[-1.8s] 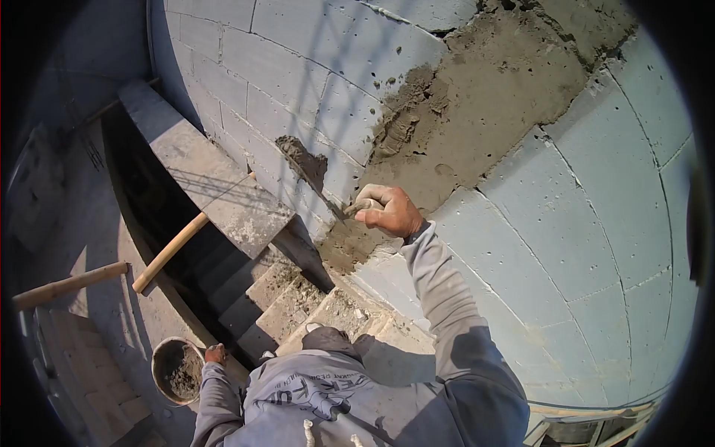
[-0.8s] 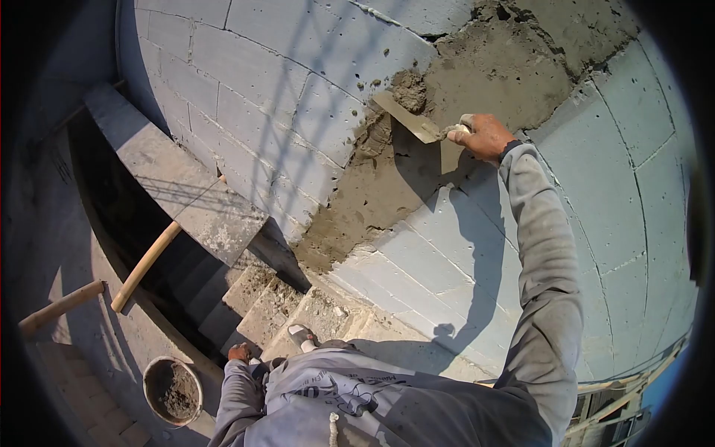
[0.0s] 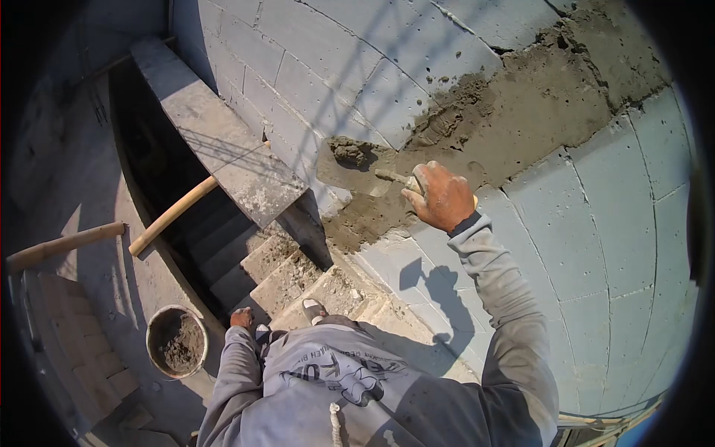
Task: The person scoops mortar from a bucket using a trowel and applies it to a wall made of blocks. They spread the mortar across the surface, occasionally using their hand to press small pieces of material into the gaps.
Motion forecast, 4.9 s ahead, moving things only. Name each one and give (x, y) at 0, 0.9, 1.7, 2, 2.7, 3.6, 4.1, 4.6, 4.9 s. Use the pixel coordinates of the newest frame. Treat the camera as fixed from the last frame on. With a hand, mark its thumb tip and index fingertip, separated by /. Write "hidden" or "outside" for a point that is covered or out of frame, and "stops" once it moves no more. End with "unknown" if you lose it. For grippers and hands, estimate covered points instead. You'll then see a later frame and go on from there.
metal trowel with wooden handle: (366, 173) (184, 346) (184, 333) (174, 334) (280, 311) (438, 229) (500, 144) (466, 149) (469, 127)
left hand: (249, 307)/(252, 310) (247, 409)/(253, 409) (259, 418)/(264, 416) (237, 406)/(241, 403) (197, 331)/(200, 331) (250, 298)/(252, 301) (254, 337)/(253, 332) (252, 313)/(251, 312) (248, 327)/(247, 321)
right hand: (409, 193)/(421, 177) (194, 344)/(200, 334) (199, 328)/(190, 318) (190, 331)/(184, 321) (322, 311)/(313, 294) (455, 254)/(461, 249) (524, 162)/(528, 165) (494, 170)/(505, 167) (488, 147)/(496, 147)

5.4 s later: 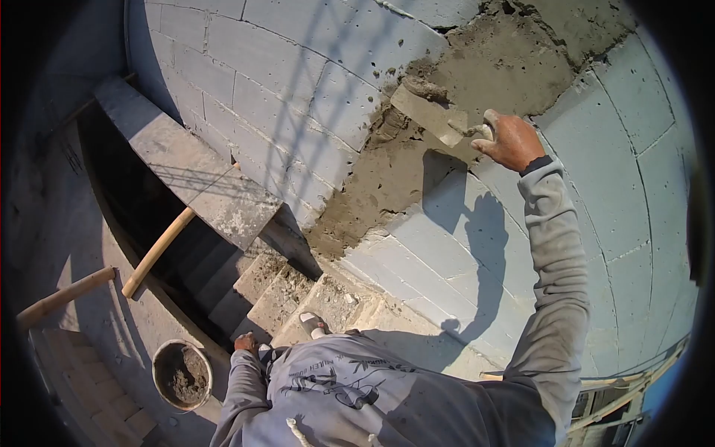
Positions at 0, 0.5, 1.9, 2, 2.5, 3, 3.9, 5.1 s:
metal trowel with wooden handle: (441, 121) (334, 213) (460, 96) (470, 99) (409, 163) (438, 113) (391, 178) (380, 155)
left hand: (254, 347)/(251, 341) (222, 355)/(218, 347) (264, 322)/(266, 324) (253, 321)/(256, 324) (225, 345)/(227, 347) (259, 335)/(255, 329) (235, 339)/(239, 338) (230, 318)/(232, 318)
right hand: (479, 140)/(493, 131) (383, 230)/(380, 220) (483, 121)/(490, 123) (490, 125)/(500, 127) (435, 177)/(447, 178) (467, 122)/(482, 133) (419, 197)/(426, 189) (463, 174)/(456, 155)

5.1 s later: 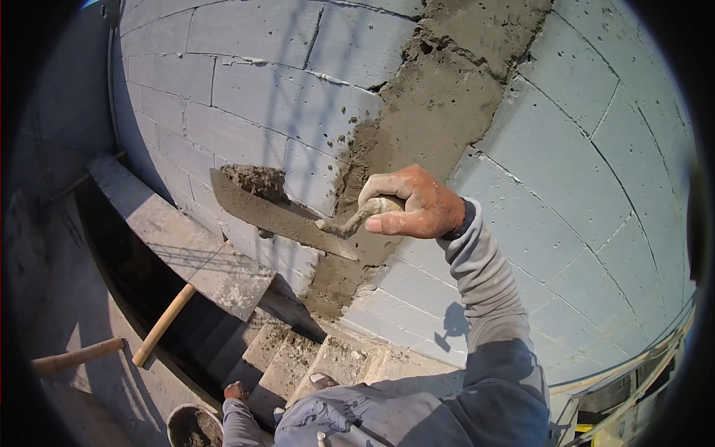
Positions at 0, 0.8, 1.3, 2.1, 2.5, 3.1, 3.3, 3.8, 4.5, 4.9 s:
metal trowel with wooden handle: (307, 225) (442, 131) (454, 50) (450, 84) (425, 93) (442, 83) (454, 103) (460, 93) (467, 80) (430, 70)
left hand: (238, 382)/(240, 382) (264, 389)/(256, 385) (278, 387)/(277, 387) (241, 410)/(236, 406) (264, 369)/(265, 371) (257, 399)/(250, 397) (264, 391)/(261, 391) unknown
right hand: (375, 225)/(373, 209) (469, 175)/(482, 163) (474, 69)/(491, 72) (446, 108)/(456, 121) (423, 111)/(434, 123) (452, 97)/(468, 109) (461, 118)/(478, 132) unknown

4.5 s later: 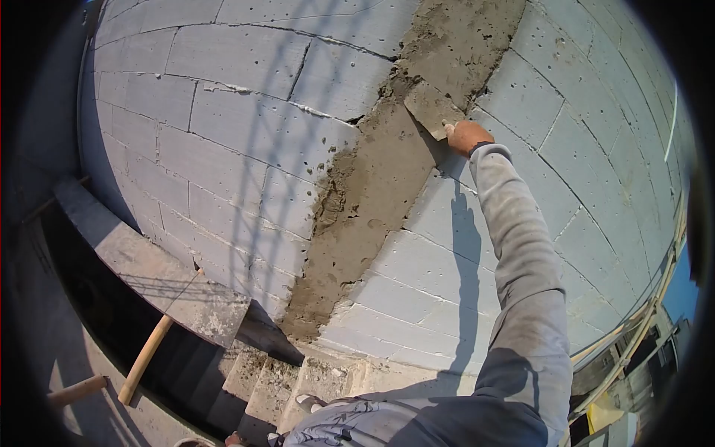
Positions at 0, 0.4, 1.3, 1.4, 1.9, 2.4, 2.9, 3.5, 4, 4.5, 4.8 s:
metal trowel with wooden handle: (436, 115) (409, 109) (379, 287) (357, 322) (353, 185) (324, 275) (356, 179) (314, 244) (323, 254) (391, 142) (389, 171)
left hand: (244, 437)/(239, 437) (246, 426)/(243, 426) outside outside (248, 435)/(249, 438) (252, 434)/(247, 432) outside (250, 426)/(251, 427) outside (235, 415)/(237, 416) outside
right hand: (449, 128)/(459, 135) (421, 120)/(436, 126) (394, 301)/(409, 299) (369, 333)/(387, 327) (356, 201)/(356, 216) (331, 283)/(340, 288) (358, 208)/(367, 207) (329, 266)/(331, 263) (338, 273)/(345, 263) (402, 163)/(417, 158) (382, 218)/(395, 206)

